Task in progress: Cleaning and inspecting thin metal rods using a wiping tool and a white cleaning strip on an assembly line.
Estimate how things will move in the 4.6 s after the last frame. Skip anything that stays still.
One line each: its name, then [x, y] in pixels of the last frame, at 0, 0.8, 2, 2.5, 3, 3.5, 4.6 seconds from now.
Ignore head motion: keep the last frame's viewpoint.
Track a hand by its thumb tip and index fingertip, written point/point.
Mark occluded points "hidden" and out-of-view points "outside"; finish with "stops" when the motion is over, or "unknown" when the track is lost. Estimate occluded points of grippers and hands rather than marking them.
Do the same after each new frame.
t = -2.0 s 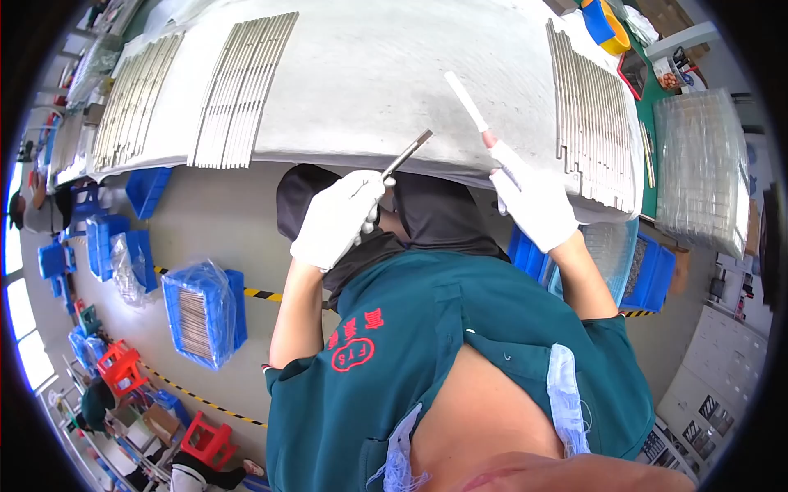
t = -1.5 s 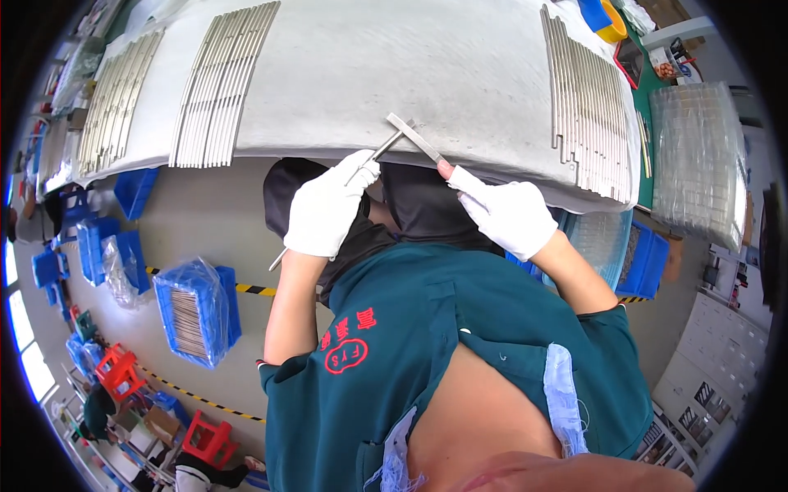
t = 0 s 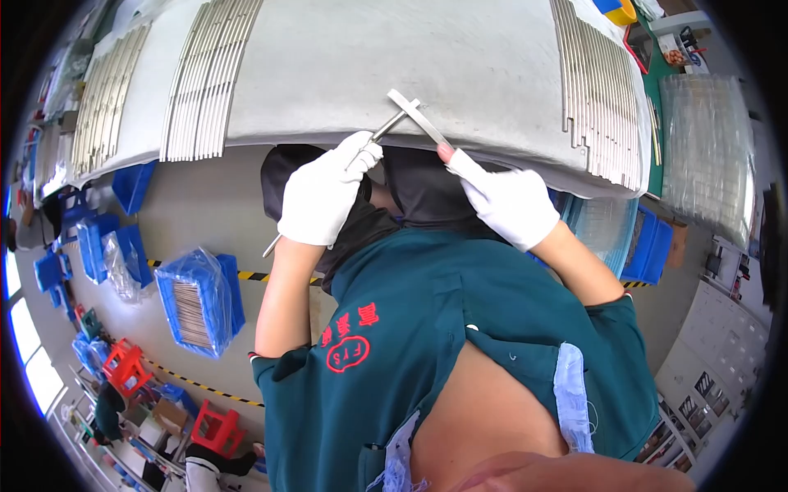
flat metal file: [420, 121] [407, 87] [442, 106] [427, 101] [412, 81] [431, 81] [549, 51]
thin metal rod: [374, 138] [375, 138] [392, 143] [404, 135] [405, 136] [406, 134] [565, 55]
left hand: [367, 162]/[373, 148] [366, 167]/[377, 147] [393, 156]/[402, 155] [413, 145]/[423, 147] [415, 145]/[424, 149] [412, 143]/[424, 145] [265, 104]/[223, 92]
right hand: [469, 178]/[440, 140] [458, 161]/[427, 127] [474, 178]/[459, 136] [464, 177]/[447, 126] [453, 167]/[432, 116] [460, 169]/[441, 120] [537, 118]/[545, 89]

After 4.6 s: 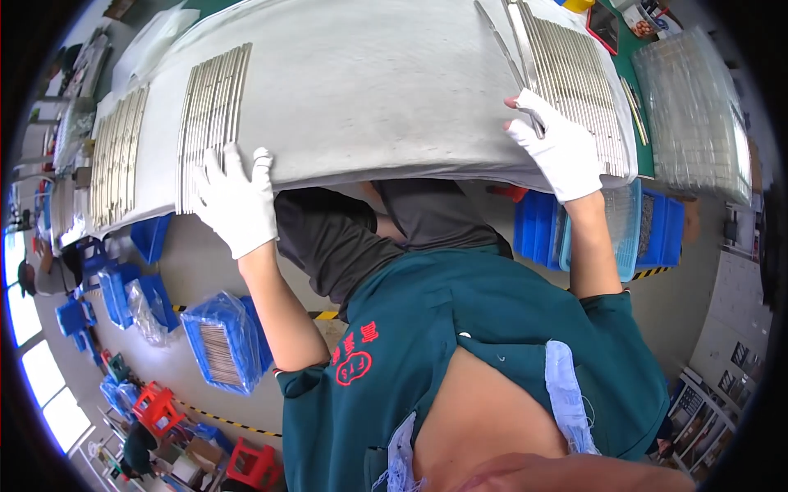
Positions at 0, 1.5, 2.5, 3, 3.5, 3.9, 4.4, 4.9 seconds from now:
flat metal file: [507, 61] [403, 139] [395, 145] [410, 150] [409, 135] [400, 131] [416, 129] [413, 157]
thin metal rod: hidden [359, 195] [382, 172] [383, 173] [384, 171] [382, 171] [380, 171] [388, 170]
left hand: [264, 157]/[226, 149] [356, 212]/[354, 199] [380, 192]/[384, 181] [382, 192]/[388, 183] [385, 191]/[386, 177] [382, 191]/[382, 177] [382, 190]/[387, 178] [383, 193]/[391, 186]
right hand: [508, 129]/[512, 99] [458, 197]/[434, 161] [458, 194]/[423, 164] [466, 197]/[432, 172] [461, 190]/[431, 165] [453, 193]/[427, 163] [458, 201]/[436, 166] [463, 204]/[431, 172]

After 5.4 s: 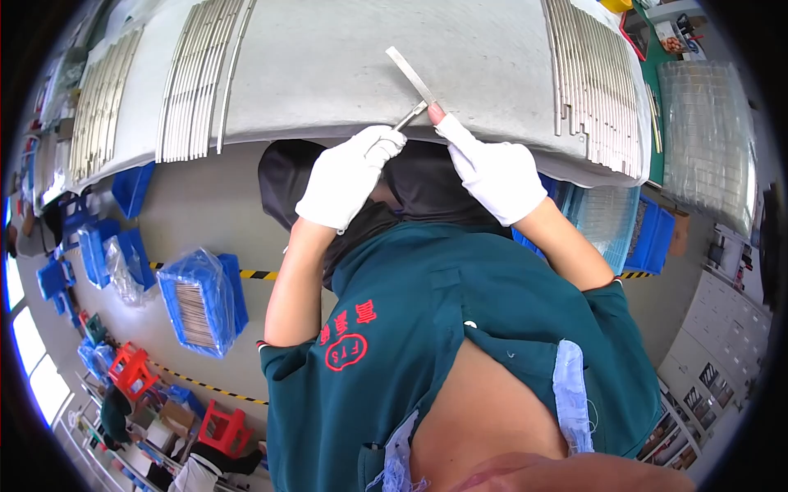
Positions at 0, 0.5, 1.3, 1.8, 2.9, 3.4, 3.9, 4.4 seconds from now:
flat metal file: [414, 79] [425, 111] [435, 80] [416, 94] [421, 92] [473, 52] [496, 27] [515, 8]
thin metal rod: [397, 130] [398, 132] [401, 132] [405, 128] [410, 128] [452, 132] hidden hidden
right hand: [465, 155]/[436, 121] [469, 170]/[443, 132] [464, 161]/[447, 116] [464, 163]/[438, 118] [465, 164]/[443, 122] [484, 124]/[483, 88] [645, 84]/[626, 56] [536, 101]/[531, 53]

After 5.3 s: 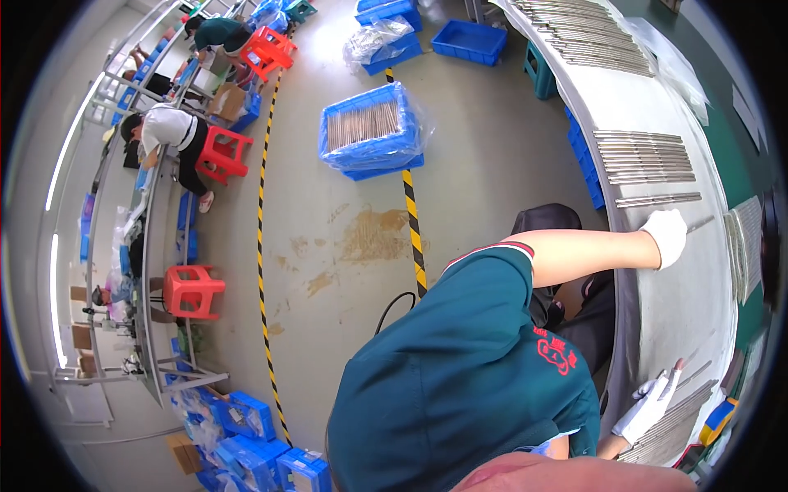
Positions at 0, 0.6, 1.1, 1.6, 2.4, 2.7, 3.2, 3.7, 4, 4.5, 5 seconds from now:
flat metal file: [689, 349] [697, 387] [696, 351] [699, 358] [651, 345] [638, 339] [626, 340] [646, 325] [645, 333] [632, 331] [631, 341]
thin metal rod: [689, 229] [634, 362] [646, 379] [646, 373] [638, 316] [633, 320] [633, 317] [638, 318] stops
left hand: [674, 240]/[671, 238] [618, 350]/[619, 354] [631, 377]/[618, 376] [629, 358]/[620, 364] [615, 304]/[610, 307] [602, 314]/[604, 314] [600, 309]/[608, 307] [602, 309]/[609, 312] [610, 312]/[609, 309] stops
right hand: [665, 375]/[680, 362] [686, 410]/[693, 389] [665, 383]/[656, 373] [668, 374]/[663, 360] [613, 382]/[637, 366] [600, 387]/[627, 367] [596, 385]/[620, 359] [600, 375]/[631, 349] [599, 379]/[626, 354] [597, 379]/[623, 352] [593, 388]/[619, 363]

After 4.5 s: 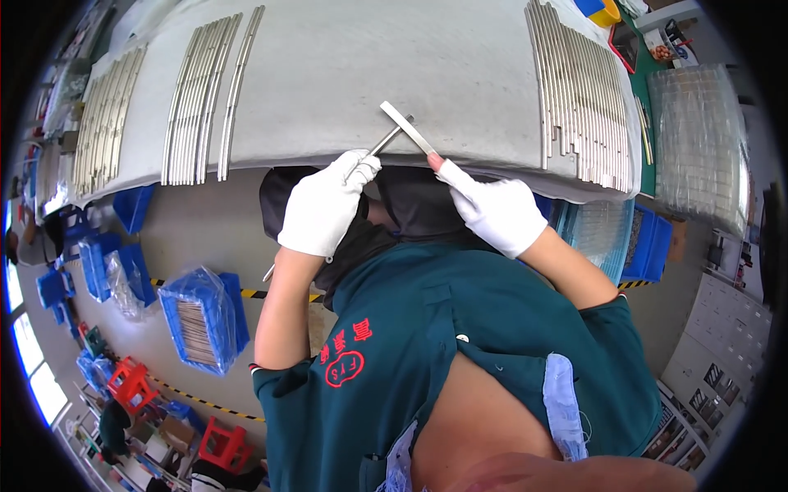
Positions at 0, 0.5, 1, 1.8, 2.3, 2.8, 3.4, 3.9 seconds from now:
flat metal file: [409, 130] [421, 136] [406, 120] [413, 103] [411, 133] [421, 109] [398, 118] [392, 93]
thin metal rod: [371, 154] [372, 152] [372, 151] [371, 151] [371, 154] [386, 155] stops
left hand: [366, 171]/[371, 165] [369, 166]/[377, 166] [365, 160]/[375, 167] [365, 161]/[382, 161] [363, 160]/[379, 161] [386, 171]/[400, 166] [391, 167]/[401, 161] [394, 169]/[402, 162]
right hand: [461, 187]/[432, 152] [469, 196]/[444, 162] [462, 183]/[432, 149] [457, 184]/[442, 157] [458, 190]/[429, 157] [452, 189]/[436, 144] [441, 188]/[426, 157] [441, 183]/[425, 151]

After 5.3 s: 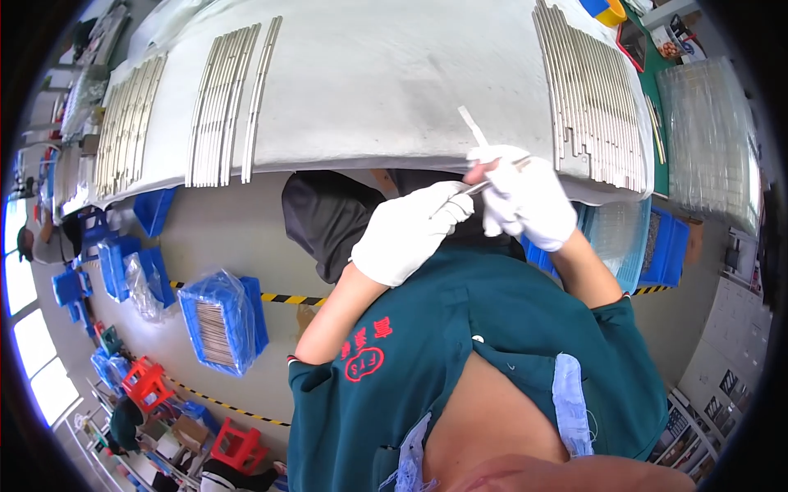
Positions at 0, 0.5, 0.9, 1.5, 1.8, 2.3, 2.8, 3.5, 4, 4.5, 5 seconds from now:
flat metal file: [474, 129] [518, 71] [497, 81] [430, 61] [499, 32] [492, 80] [452, 120] [419, 132] [430, 129] [438, 123] [432, 141]
thin metal rod: [475, 188] [529, 80] [508, 90] [502, 67] [512, 62] hidden hidden hidden hidden hidden hidden
thin metal rod: [259, 97] [262, 83] [262, 75] [309, 45] [323, 44] [403, 130] [391, 160] stops
thin metal rod: [254, 97] [255, 83] [256, 75] [298, 45] [300, 46] [289, 104] stops
left hand: [459, 213]/[459, 196] [303, 115]/[271, 105] [307, 88]/[280, 89] [321, 58]/[308, 61] [320, 56]/[314, 61] [395, 141]/[405, 134] [390, 180]/[394, 165] stops
right hand: [495, 162]/[475, 167] [530, 161]/[538, 110] [513, 184]/[510, 117] [467, 148]/[447, 113] [507, 114]/[495, 85] [515, 166]/[502, 122] [489, 195]/[477, 146] [482, 188]/[448, 155] [490, 190]/[462, 159] [488, 183]/[460, 152] [493, 191]/[458, 162]

